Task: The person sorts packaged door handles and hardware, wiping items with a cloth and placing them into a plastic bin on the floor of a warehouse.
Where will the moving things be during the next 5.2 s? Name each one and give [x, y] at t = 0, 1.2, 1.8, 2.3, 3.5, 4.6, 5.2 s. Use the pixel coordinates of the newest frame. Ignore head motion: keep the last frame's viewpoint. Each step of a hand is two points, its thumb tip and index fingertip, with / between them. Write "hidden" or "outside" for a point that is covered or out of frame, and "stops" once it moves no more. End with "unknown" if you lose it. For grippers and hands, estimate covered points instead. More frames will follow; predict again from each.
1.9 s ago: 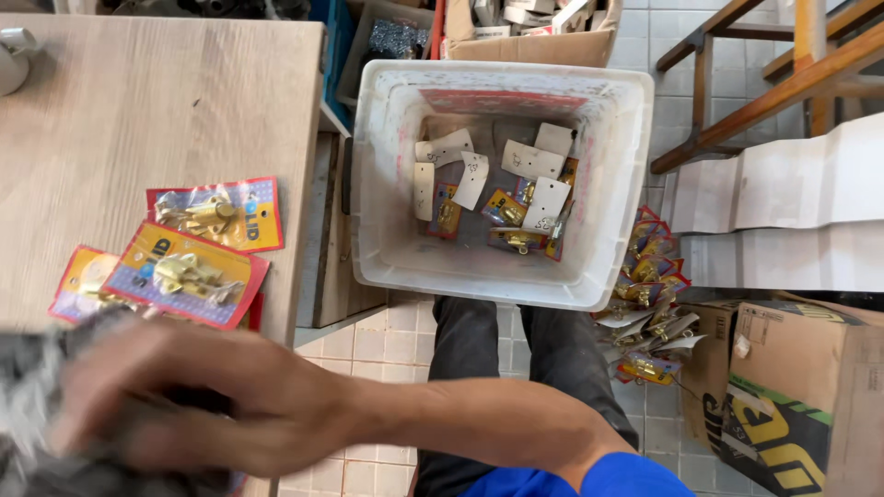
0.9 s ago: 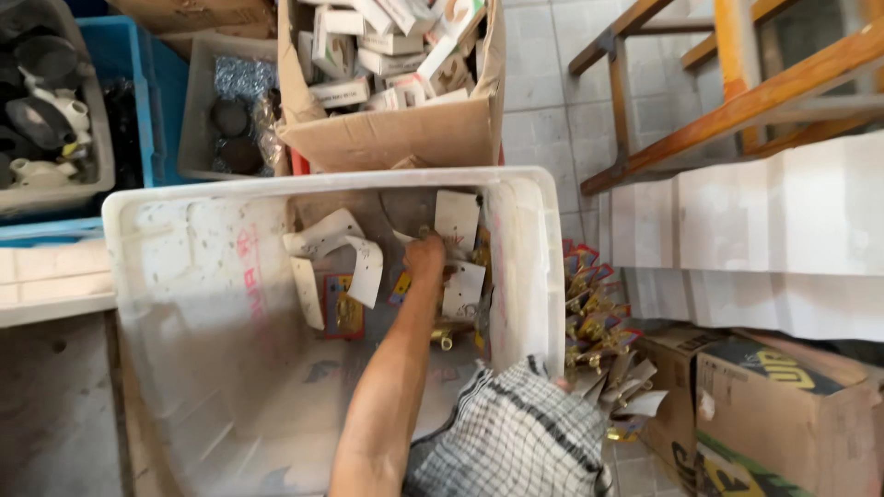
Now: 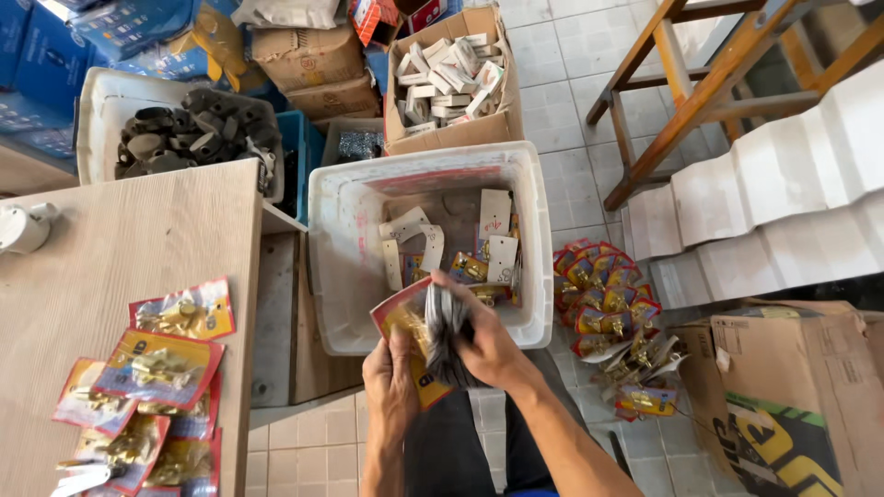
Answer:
grey checkered cloth: [447, 331] [426, 332] [448, 328] [438, 327] [268, 269] [519, 345] [512, 288]
brass latch blister pack: [412, 338] [412, 391] [409, 359] [442, 389] [196, 240] stops
brass latch blister pack: [501, 258] [501, 258] [501, 258] [501, 258] [501, 258] [504, 256] [451, 289]
left hand: [401, 337]/[419, 355] [390, 360]/[392, 376] [385, 344]/[429, 340] [428, 354]/[442, 388] [243, 354]/[243, 340] [519, 242]/[497, 245] [423, 285]/[417, 243]
right hand: [447, 328]/[437, 278] [429, 347]/[420, 320] [433, 327]/[442, 311] [430, 332]/[431, 309] [273, 256]/[248, 242] [569, 350]/[532, 344] [524, 323]/[515, 288]

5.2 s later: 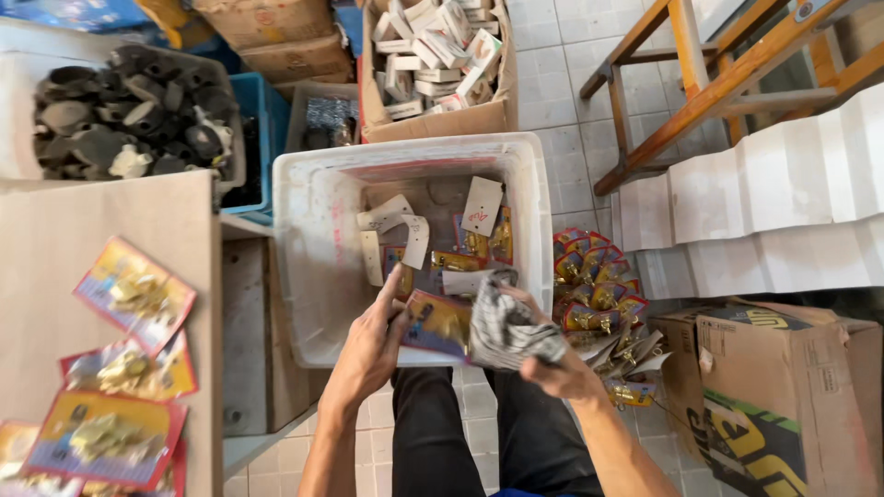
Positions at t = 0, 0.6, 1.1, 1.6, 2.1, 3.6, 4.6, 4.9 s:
grey checkered cloth: [508, 329] [429, 417] [434, 450] [421, 461] [419, 394] [145, 369] [606, 354] [590, 346]
brass latch blister pack: [439, 324] [355, 386] [403, 435] [368, 387] [367, 399] [41, 388] hidden hidden
left hand: [409, 325]/[401, 275] [318, 377]/[371, 332] [370, 413]/[409, 352] [335, 433]/[363, 343] [354, 449]/[380, 348] outside/[123, 494] [508, 312]/[500, 309] [475, 294]/[469, 284]
right hand: [522, 373]/[511, 326] [421, 450]/[408, 417] [441, 476]/[420, 440] outside/[391, 477] [425, 476]/[412, 449] [124, 387]/[150, 374] [669, 339]/[629, 316] [648, 328]/[609, 309]

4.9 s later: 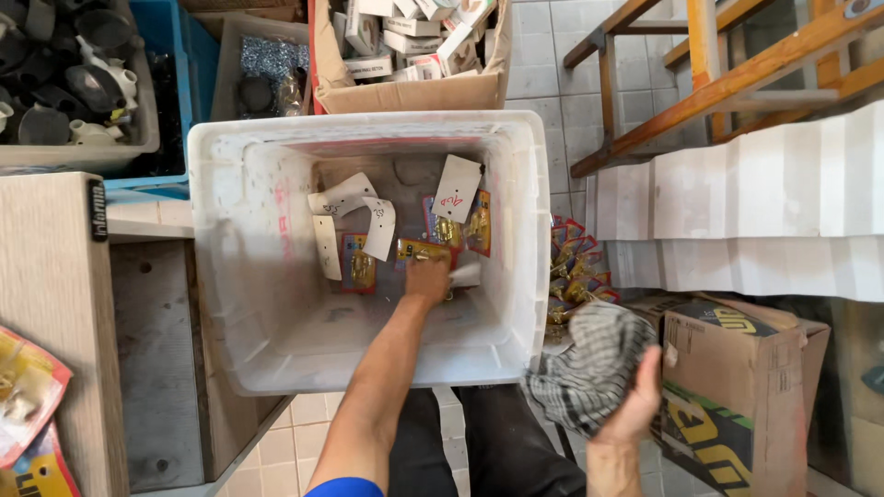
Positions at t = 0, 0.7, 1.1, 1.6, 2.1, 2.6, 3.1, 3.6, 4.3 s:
grey checkered cloth: [591, 366] [434, 388] [463, 431] [465, 488] [475, 402] outside [397, 487] outside outside
silver latch blister pack: [461, 276] [357, 313] [391, 396] [352, 479] outside [292, 480] [282, 484] outside outside
left hand: [454, 287]/[448, 275] [391, 359]/[400, 329] [402, 437]/[440, 399] outside/[394, 410] outside outside/[335, 480] outside/[347, 488] outside outside
right hand: [659, 352]/[612, 323] outside/[413, 474] outside/[416, 419] [488, 494]/[468, 477] [446, 440]/[451, 421] outside outside/[366, 483] outside outside

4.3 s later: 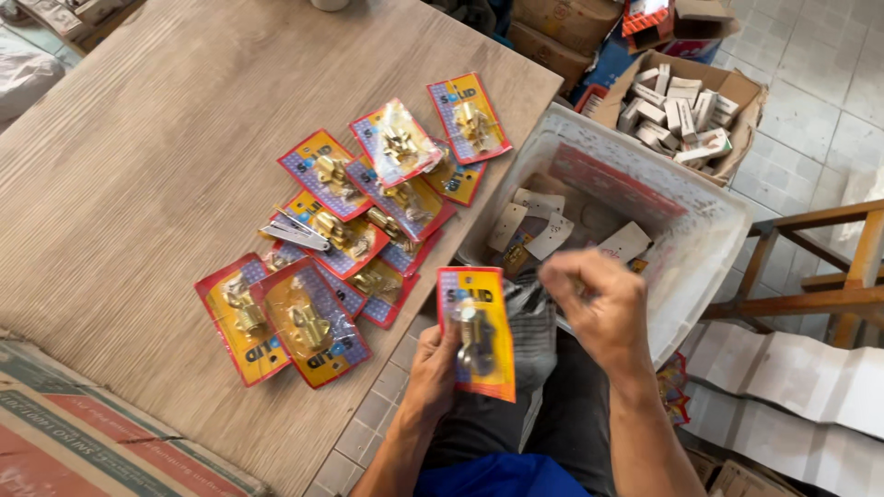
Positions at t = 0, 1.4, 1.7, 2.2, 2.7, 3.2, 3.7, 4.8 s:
grey checkered cloth: [529, 331] [546, 380] [631, 358] stops
silver latch blister pack: [475, 333] [534, 298] [577, 304] [625, 342] [603, 347] [599, 344] [589, 342] [592, 383]
small metal stapler: [296, 232] [604, 307] [643, 343] [632, 399] [633, 402] [640, 391] [631, 390] [612, 399]
left hand: [460, 331]/[487, 339] [506, 359]/[535, 325] [593, 340]/[576, 345] [634, 389]/[605, 384] [627, 443]/[596, 417] [597, 394]/[583, 397] [608, 419]/[597, 389] [619, 422]/[614, 392]
right hand: [537, 284]/[534, 291] [566, 336]/[578, 334] [618, 367]/[604, 341] [606, 417]/[596, 374] [597, 405]/[602, 391] [631, 407]/[610, 373] [617, 403]/[601, 384] [594, 406]/[596, 399]

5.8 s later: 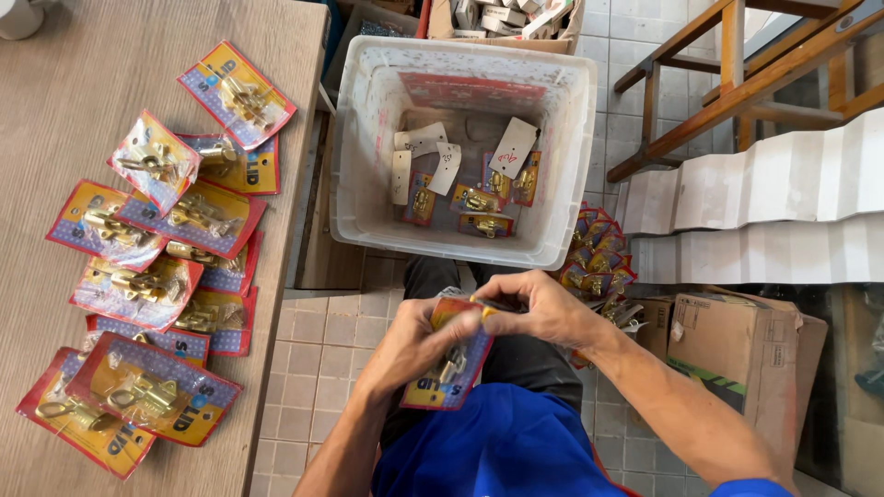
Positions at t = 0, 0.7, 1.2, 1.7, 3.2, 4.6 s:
silver latch blister pack: [450, 355] [444, 272] [450, 254] [462, 259] [482, 273] [439, 284]
small metal stapler: [495, 306] [493, 303] [493, 304] [496, 317] [514, 310] [522, 256]
left hand: [483, 329]/[471, 345] [420, 283]/[420, 285] [439, 282]/[444, 282] [473, 299]/[487, 320] [520, 324]/[499, 304] [443, 324]/[434, 299]
right hand: [474, 336]/[466, 317] [486, 294]/[479, 299] [483, 296]/[472, 302] [463, 323]/[471, 326] [484, 312]/[485, 304] [488, 275]/[502, 275]

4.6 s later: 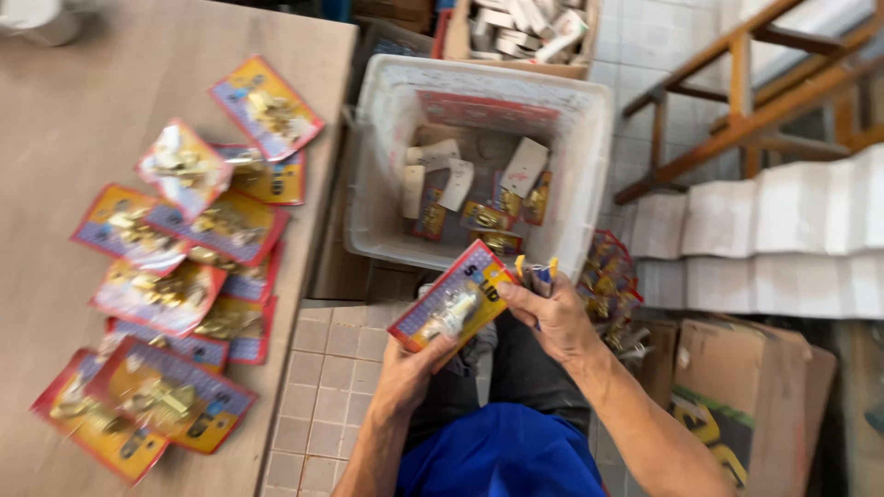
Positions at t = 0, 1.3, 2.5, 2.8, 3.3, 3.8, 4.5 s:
grey checkered cloth: [463, 356] [373, 375] [563, 285] [575, 322] [557, 334] [543, 204] [574, 214]
silver latch blister pack: [453, 301] [128, 297] stops
brass latch blister pack: [485, 217] [485, 217] [485, 217] [485, 224] [465, 228] [490, 215] [517, 280]
small metal stapler: [536, 276] [188, 262] hidden hidden hidden hidden [190, 233]
left hand: [454, 340]/[445, 315] [351, 365]/[357, 348] [500, 233]/[495, 226] [503, 242]/[505, 231] [475, 226]/[474, 229] [505, 227]/[503, 214] [524, 289]/[521, 241]
right hand: [501, 293]/[515, 294] [208, 283]/[197, 230] [602, 290]/[580, 285] [638, 323]/[615, 320] [589, 338]/[577, 330] [506, 246]/[508, 227] [542, 242]/[517, 213]

